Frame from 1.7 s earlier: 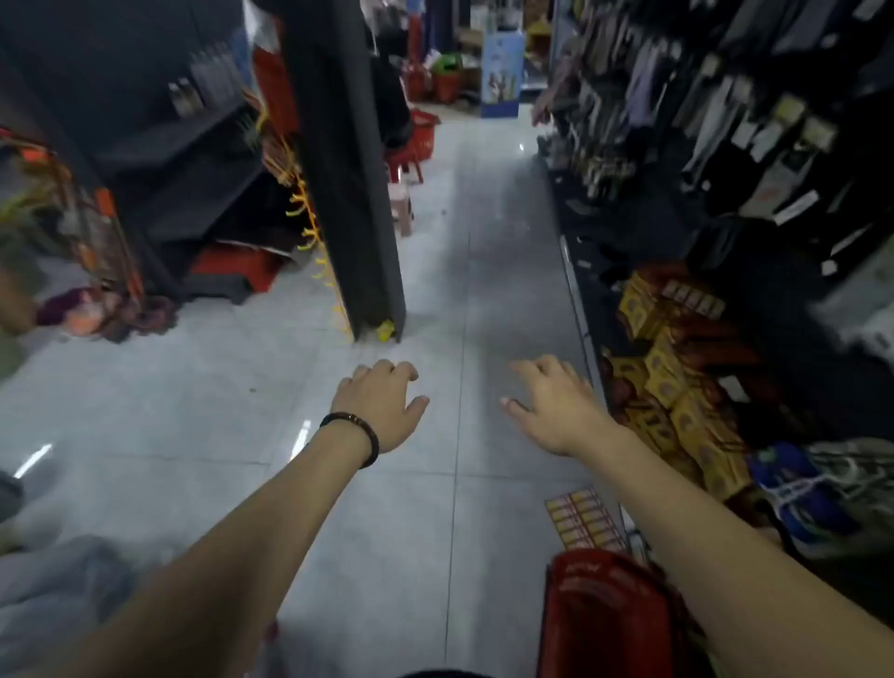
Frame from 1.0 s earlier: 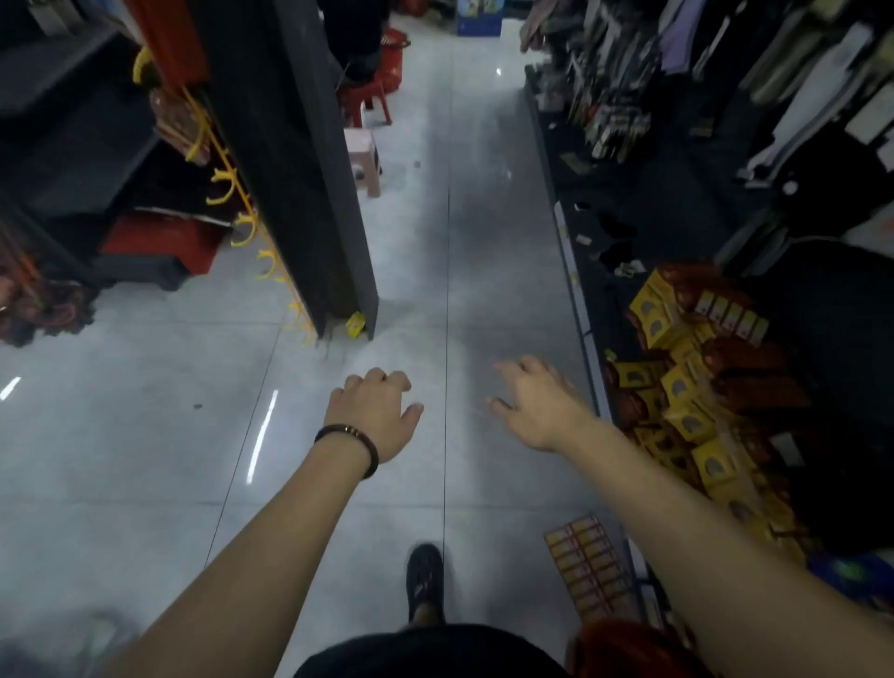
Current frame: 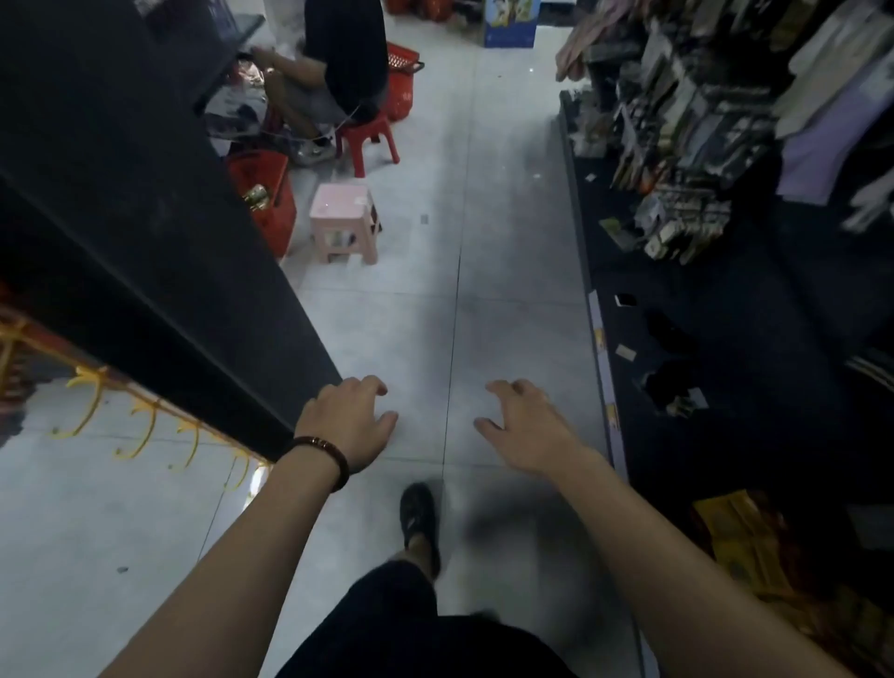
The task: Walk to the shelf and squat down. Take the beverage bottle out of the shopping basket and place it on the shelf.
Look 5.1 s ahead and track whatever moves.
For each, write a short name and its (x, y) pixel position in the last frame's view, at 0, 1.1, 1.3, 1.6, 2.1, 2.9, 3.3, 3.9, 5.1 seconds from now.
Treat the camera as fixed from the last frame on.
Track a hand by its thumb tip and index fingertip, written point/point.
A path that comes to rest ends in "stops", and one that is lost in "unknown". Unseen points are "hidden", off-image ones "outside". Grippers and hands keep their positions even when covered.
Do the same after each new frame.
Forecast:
left hand: (395, 411)/(382, 391) (383, 111)/(375, 117) (363, 98)/(354, 105) (339, 75)/(334, 83) (296, 53)/(290, 61) (211, 55)/(204, 63) (192, 68)/(186, 79) (217, 146)/(214, 152) (258, 170)/(253, 175)
right hand: (480, 418)/(495, 388) (431, 116)/(434, 113) (406, 92)/(407, 89) (378, 64)/(379, 62) (331, 40)/(328, 40) (246, 44)/(243, 49) (217, 64)/(209, 69) (235, 144)/(230, 146) (267, 173)/(263, 175)

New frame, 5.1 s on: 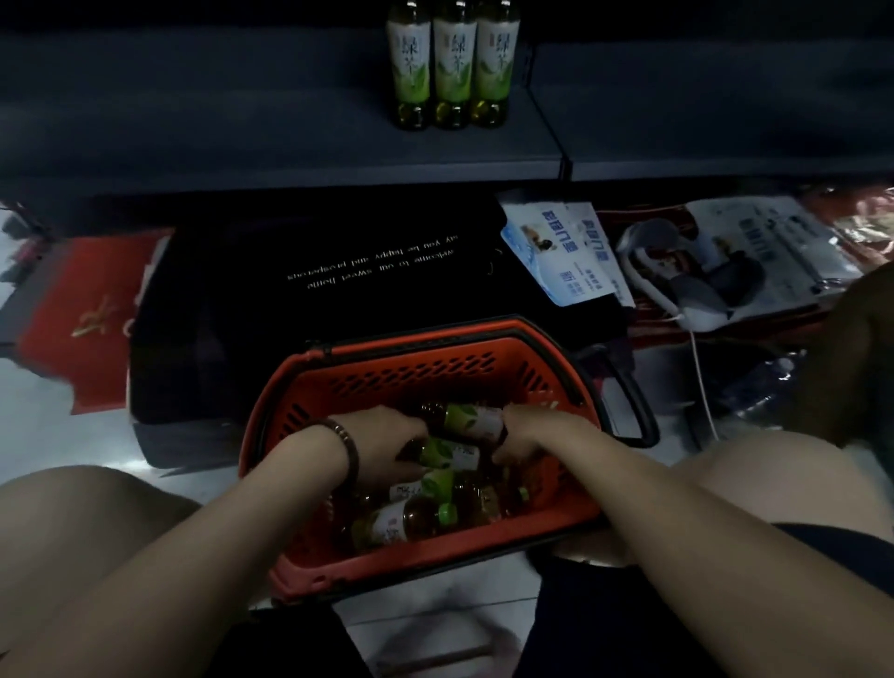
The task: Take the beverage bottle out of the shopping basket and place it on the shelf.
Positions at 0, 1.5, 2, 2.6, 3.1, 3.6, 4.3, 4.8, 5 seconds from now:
green tea bottle with green cap: hidden (379, 376) (353, 353) (359, 373) (366, 305) (367, 283) (281, 77) (261, 33) (266, 35)
green tea bottle with green cap: hidden hidden (423, 435) (425, 416) (442, 298) (448, 283) (366, 69) (326, 37) (320, 36)
left hand: (429, 470)/(424, 449) (417, 395)/(380, 380) (378, 373)/(370, 365) (394, 386)/(371, 377) (405, 340)/(385, 307) (389, 297)/(389, 287) (350, 168)/(318, 115) (329, 102)/(293, 62) (328, 99)/(295, 63)
right hand: (493, 462)/(500, 443) (474, 410)/(477, 411) (451, 468)/(456, 452) (473, 460)/(469, 431) (464, 320)/(476, 285) (433, 311)/(439, 292) (383, 135)/(405, 96) (344, 73)/(364, 24) (348, 118)/(368, 78)

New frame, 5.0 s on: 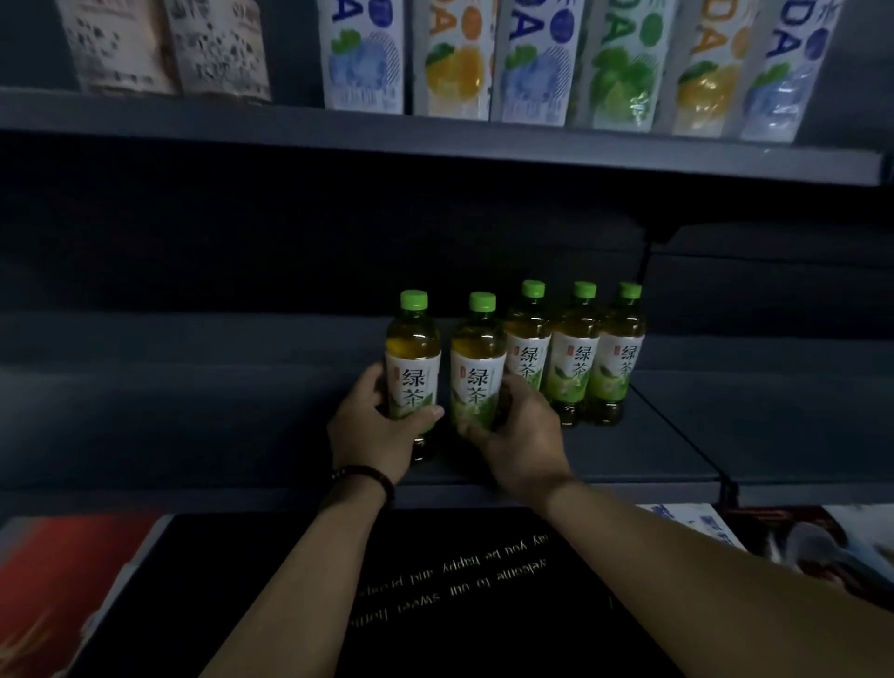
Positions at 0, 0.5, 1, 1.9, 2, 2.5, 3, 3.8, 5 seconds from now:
green tea bottle with green cap: (412, 375) (420, 357) (430, 355) stops
green tea bottle with green cap: (478, 375) (463, 353) (478, 356) (737, 661) stops
left hand: (440, 409)/(404, 368) (441, 404)/(414, 376) (454, 402)/(414, 373) outside outside outside outside outside outside
right hand: (458, 426)/(484, 383) (462, 403)/(483, 386) (479, 414)/(502, 397) outside outside outside outside outside outside

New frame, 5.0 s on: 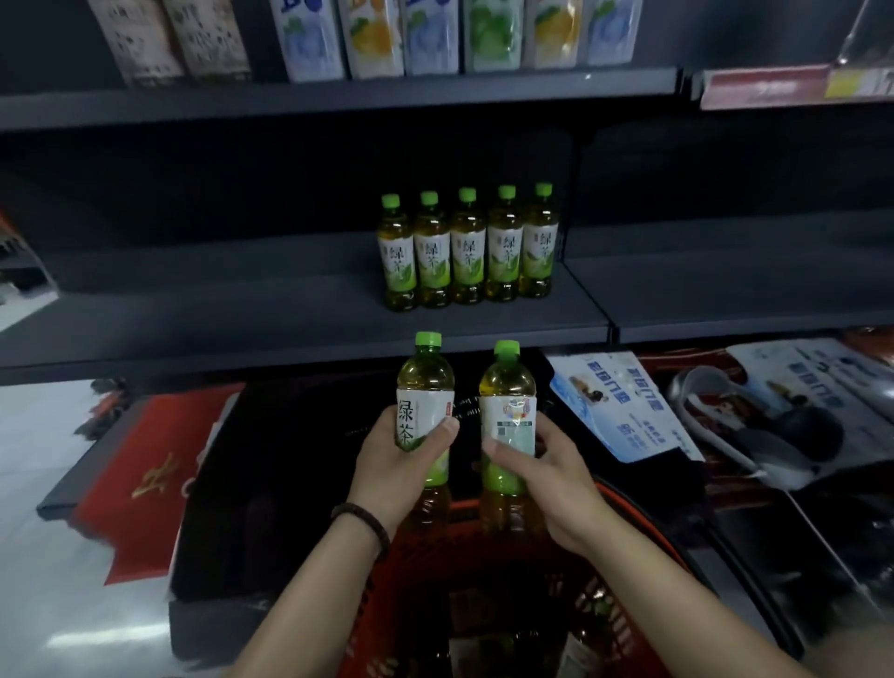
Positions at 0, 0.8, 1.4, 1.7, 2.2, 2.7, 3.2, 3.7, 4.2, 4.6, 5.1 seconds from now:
green tea bottle with green cap: (425, 426) (310, 255) (288, 268) (294, 262) (305, 259) (311, 256) (395, 346) stops
green tea bottle with green cap: (508, 436) (379, 270) (318, 258) (322, 255) (326, 252) (328, 247) (428, 347) stops
left hand: (457, 418)/(439, 408) (340, 271)/(316, 249) (324, 292)/(301, 274) (331, 289)/(310, 269) (339, 289)/(316, 271) (343, 289)/(311, 268) (443, 390)/(436, 384) outside/(454, 657) outside/(465, 670) outside/(483, 639) (535, 676)/(512, 625)
right hand: (487, 449)/(497, 419) (385, 316)/(405, 294) (336, 300)/(372, 260) (339, 305)/(371, 273) (359, 295)/(385, 281) (370, 295)/(387, 289) (459, 448)/(467, 443) outside outside outside (560, 652)/(545, 576)

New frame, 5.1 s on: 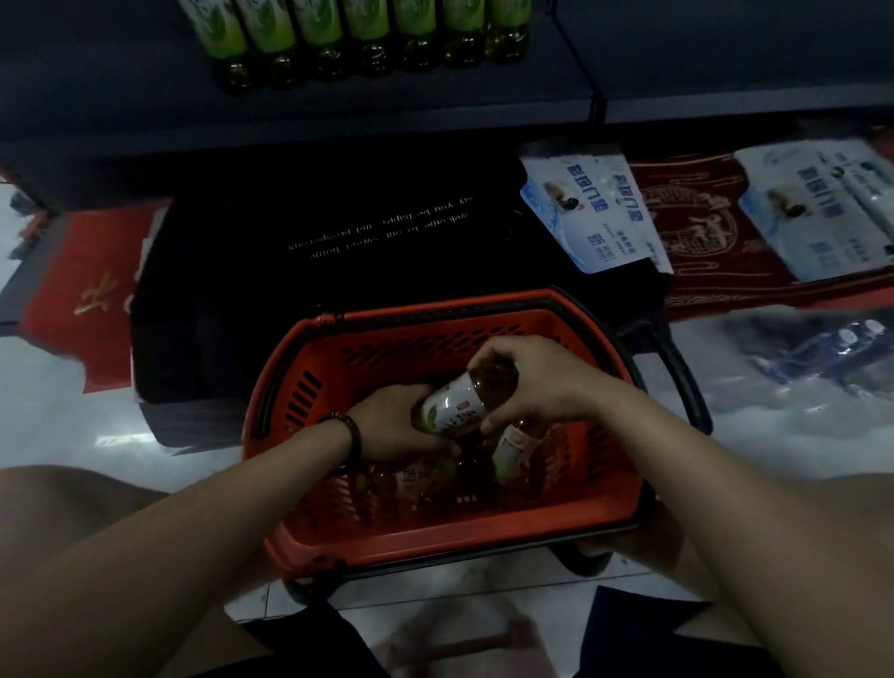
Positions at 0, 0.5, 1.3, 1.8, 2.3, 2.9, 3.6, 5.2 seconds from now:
green tea bottle with green cap: (450, 408) (417, 384) (412, 361) (421, 279) (407, 236) (422, 210) (455, 38) (521, 28)
green tea bottle with green cap: (517, 450) (512, 441) (499, 404) (512, 285) (490, 233) (512, 194) (549, 23) (581, 31)
left hand: (458, 449)/(446, 413) (428, 417)/(397, 400) (432, 386)/(417, 366) (439, 303)/(432, 278) (435, 237)/(427, 230) (439, 214)/(433, 192) (491, 50)/outside (433, 337)/(434, 327)
right hand: (481, 430)/(477, 371) (507, 454)/(522, 457) (489, 421)/(488, 406) (492, 273)/(495, 260) (464, 223)/(465, 227) (495, 224)/(490, 194) (518, 60)/outside (475, 244)/(482, 254)

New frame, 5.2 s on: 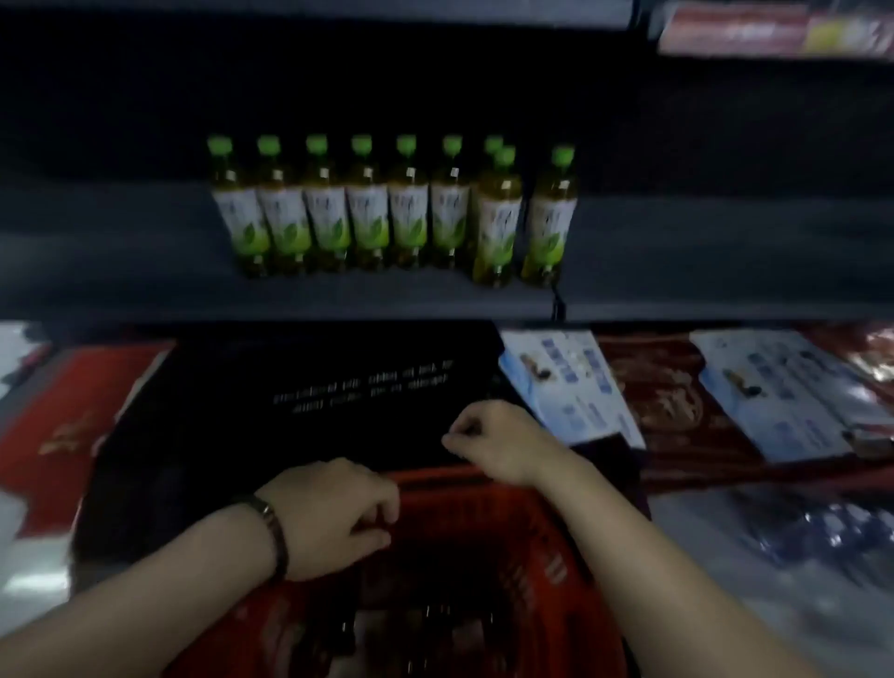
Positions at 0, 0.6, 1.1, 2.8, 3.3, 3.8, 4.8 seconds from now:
green tea bottle with green cap: hidden hidden hidden (310, 553) (303, 557) (291, 546) (324, 413)
green tea bottle with green cap: hidden hidden hidden (373, 664) (364, 655) (354, 646) (402, 387)
left hand: (393, 537)/(396, 523) (331, 658)/(303, 653) (310, 649)/(278, 650) (332, 560)/(299, 526) (331, 562)/(296, 532) (323, 556)/(295, 537) (360, 400)/(342, 389)
right hand: (443, 437)/(450, 445) outside outside outside/(404, 665) unknown

